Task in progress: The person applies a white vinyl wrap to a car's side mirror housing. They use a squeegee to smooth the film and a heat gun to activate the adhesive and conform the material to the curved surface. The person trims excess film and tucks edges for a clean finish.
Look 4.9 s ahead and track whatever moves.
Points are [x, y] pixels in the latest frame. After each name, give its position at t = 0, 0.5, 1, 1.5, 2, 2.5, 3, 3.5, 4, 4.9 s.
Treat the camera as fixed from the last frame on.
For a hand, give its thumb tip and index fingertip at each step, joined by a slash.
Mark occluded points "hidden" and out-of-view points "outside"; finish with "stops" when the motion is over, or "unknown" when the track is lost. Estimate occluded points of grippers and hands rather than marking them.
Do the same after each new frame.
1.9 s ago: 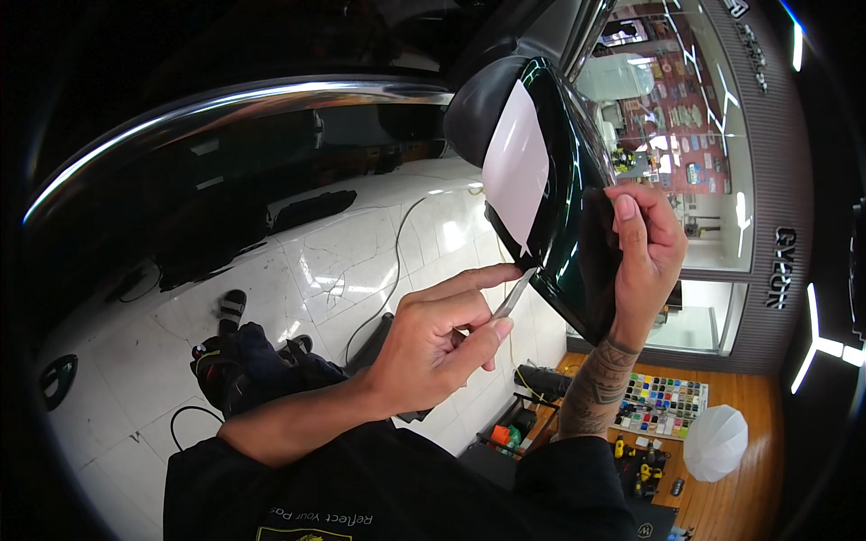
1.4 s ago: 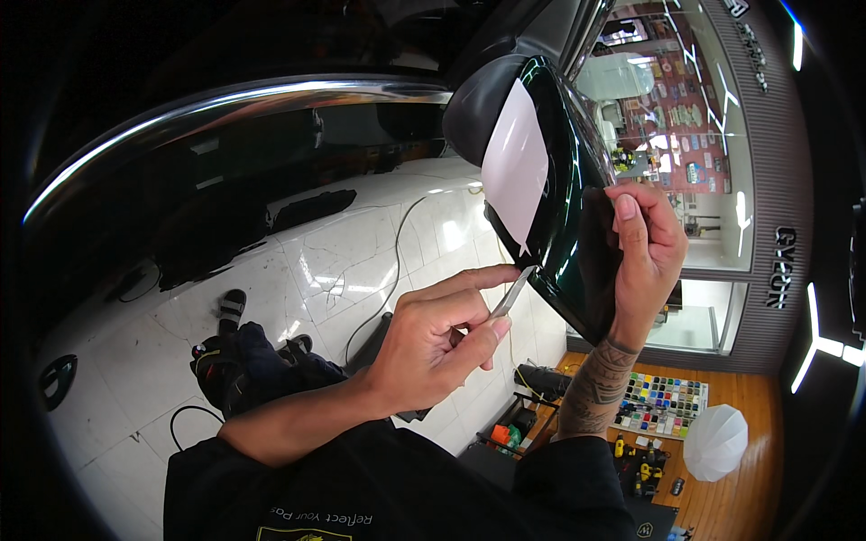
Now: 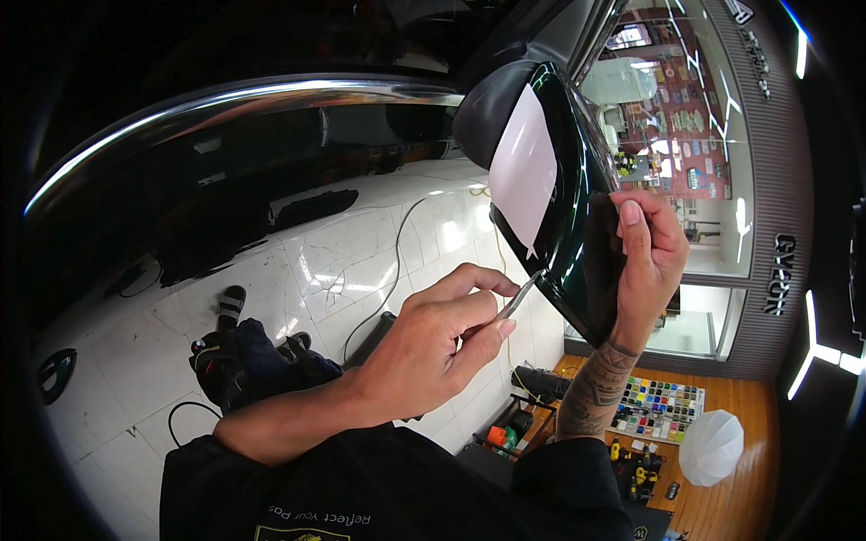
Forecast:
slim metal utility knife: [509, 308] [503, 306] [481, 272] [482, 274] [502, 313] [491, 311] [488, 263] [498, 253] [504, 251] hidden
left hand: [506, 328]/[477, 342] [499, 321]/[469, 331] [482, 283]/[448, 283] [485, 285]/[452, 283] [505, 327]/[474, 342] [498, 321]/[471, 328] [477, 268]/[497, 252] [484, 252]/[508, 240] [484, 247]/[506, 237] [484, 231]/[504, 233]

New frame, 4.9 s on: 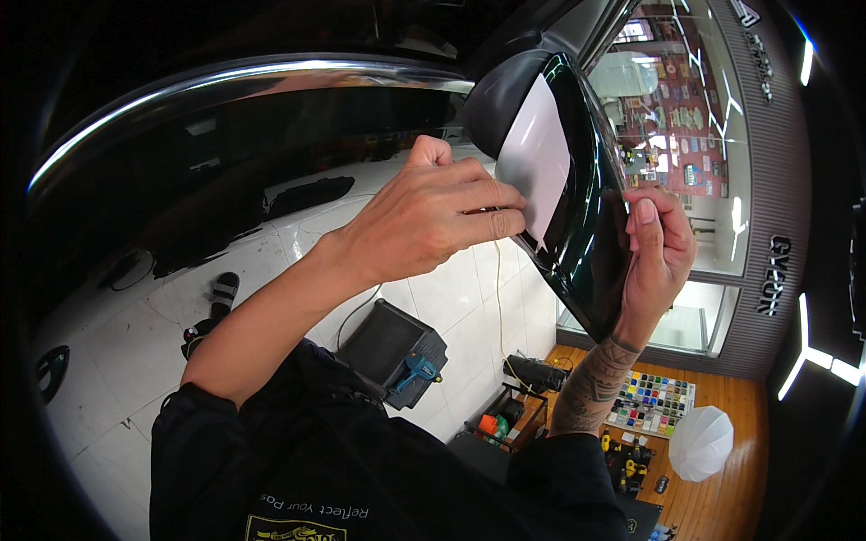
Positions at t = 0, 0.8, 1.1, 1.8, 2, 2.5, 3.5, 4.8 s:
slim metal utility knife: hidden hidden [492, 222] [704, 210] [706, 242] [711, 243] [707, 241] [703, 241]
left hand: [491, 226]/[511, 228] [478, 205]/[502, 218] [486, 215]/[508, 214] [515, 256]/[523, 245] [519, 263]/[527, 244] [524, 267]/[531, 251] [539, 256]/[518, 248] [547, 249]/[536, 262]
right hand: [640, 200]/[629, 194] [639, 198]/[628, 193] [641, 202]/[631, 194] [695, 242]/[674, 240] [696, 259]/[677, 256] [702, 266]/[678, 260] [697, 261]/[676, 255] [693, 261]/[671, 255]

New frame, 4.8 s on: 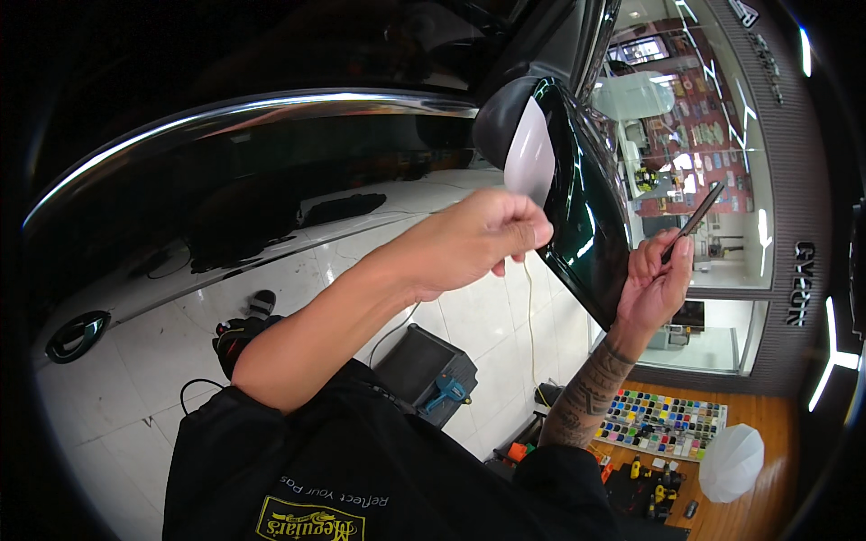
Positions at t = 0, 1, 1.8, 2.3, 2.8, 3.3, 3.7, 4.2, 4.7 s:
slim metal utility knife: [693, 222] hidden [695, 233] [694, 226] [695, 226] [694, 225] [695, 224] [696, 226] [579, 264]
small dark vinyl scrap: hidden hidden hidden hidden hidden [480, 238] [485, 253] [492, 272] [503, 278]
left hand: [544, 229]/[537, 244] [542, 236]/[531, 250] [520, 258]/[525, 228] [528, 247]/[534, 230] [524, 248]/[527, 235] [526, 208]/[505, 233] [547, 253]/[512, 241] [482, 267]/[493, 253] [489, 278]/[486, 252]

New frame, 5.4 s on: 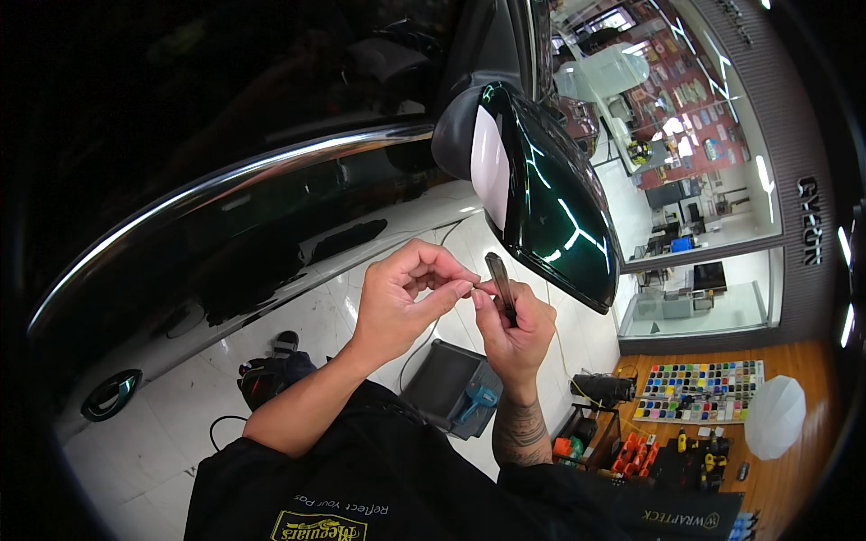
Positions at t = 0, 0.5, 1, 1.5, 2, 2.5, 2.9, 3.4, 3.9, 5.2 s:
slim metal utility knife: [503, 289] [517, 272] [613, 260] [628, 244] [629, 243] [631, 242] [631, 241] [631, 245] [638, 198] [552, 225]
left hand: [464, 287]/[458, 271] [473, 294]/[475, 285] [501, 245]/[493, 245] [506, 237]/[495, 237] [508, 236]/[497, 236] [506, 238]/[496, 237] [507, 239]/[497, 238] [506, 242]/[495, 237] [509, 238]/[501, 241] [509, 239]/[505, 236]
right hand: [473, 294]/[484, 288] [493, 290]/[493, 294] [576, 270]/[571, 271] [594, 261]/[585, 260] [596, 260]/[586, 257] [594, 260]/[585, 262] [595, 260]/[585, 262] [596, 262]/[586, 260] [633, 246]/[633, 215] [599, 214]/[584, 203]

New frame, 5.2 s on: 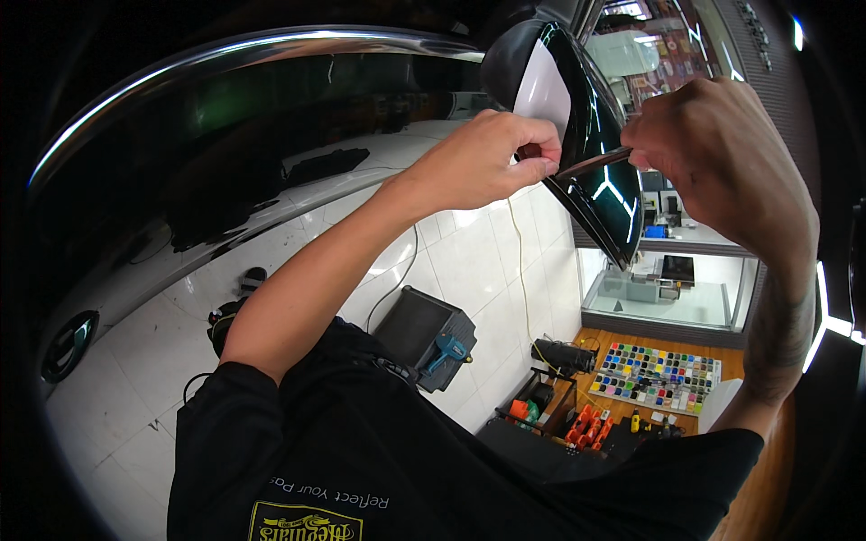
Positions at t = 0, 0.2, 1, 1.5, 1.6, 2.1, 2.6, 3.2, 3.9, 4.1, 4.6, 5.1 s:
slim metal utility knife: [609, 158] [609, 157] [614, 162] [618, 163] [618, 164] [622, 168] [652, 140] [543, 255] [540, 263] [556, 279] [666, 258] [690, 168]
small dark vinyl scrap: hidden hidden hidden hidden hidden hidden hidden hidden [548, 96] [544, 96] [551, 134] [558, 149]
left hand: [549, 168]/[541, 165] [549, 168]/[542, 165] [551, 166]/[542, 163] [549, 165]/[539, 163] [550, 165]/[539, 163] [549, 165]/[538, 163] [548, 164]/[537, 161] [546, 165]/[540, 163] [542, 98]/[537, 107] [535, 101]/[528, 109] [542, 158]/[535, 142] [543, 175]/[546, 154]
right hand: [658, 158]/[647, 142] [656, 158]/[646, 145] [657, 173]/[652, 156] [667, 178]/[661, 156] [668, 180]/[663, 159] [677, 184]/[667, 159] [688, 166]/[687, 151] [583, 215]/[565, 180] [572, 209]/[562, 178] [583, 221]/[571, 196] [617, 226]/[619, 214] [642, 193]/[619, 187]

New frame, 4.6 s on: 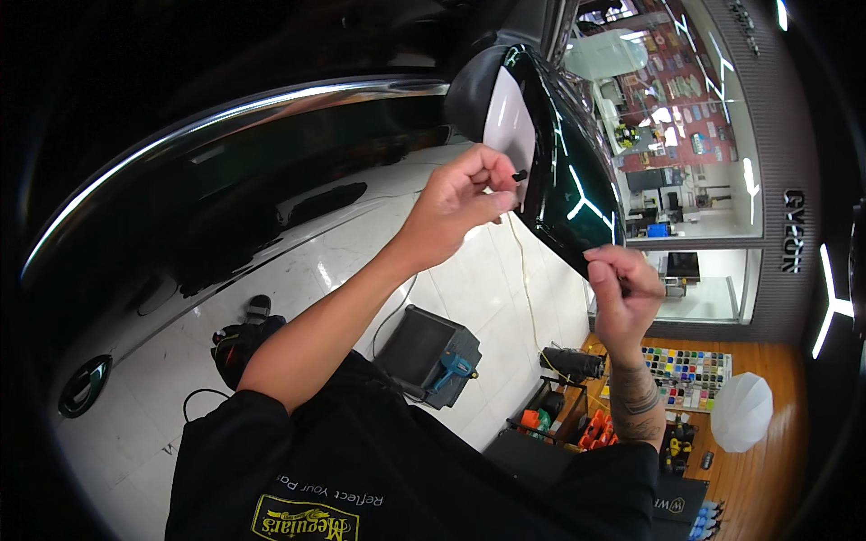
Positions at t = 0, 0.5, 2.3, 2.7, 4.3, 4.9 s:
slim metal utility knife: [641, 289] [662, 199] [663, 194] hidden [662, 194] [661, 197]
small dark vinyl scrap: [520, 176] [524, 194] [523, 192] [517, 181] [513, 193] [521, 210]
left hand: [511, 201]/[504, 184] [509, 222]/[512, 201] [525, 227]/[514, 205] [526, 212]/[511, 194] [504, 191]/[506, 210] [509, 208]/[515, 225]
right hand: [591, 261]/[592, 249] [612, 230]/[588, 226] [596, 225]/[595, 217] unknown

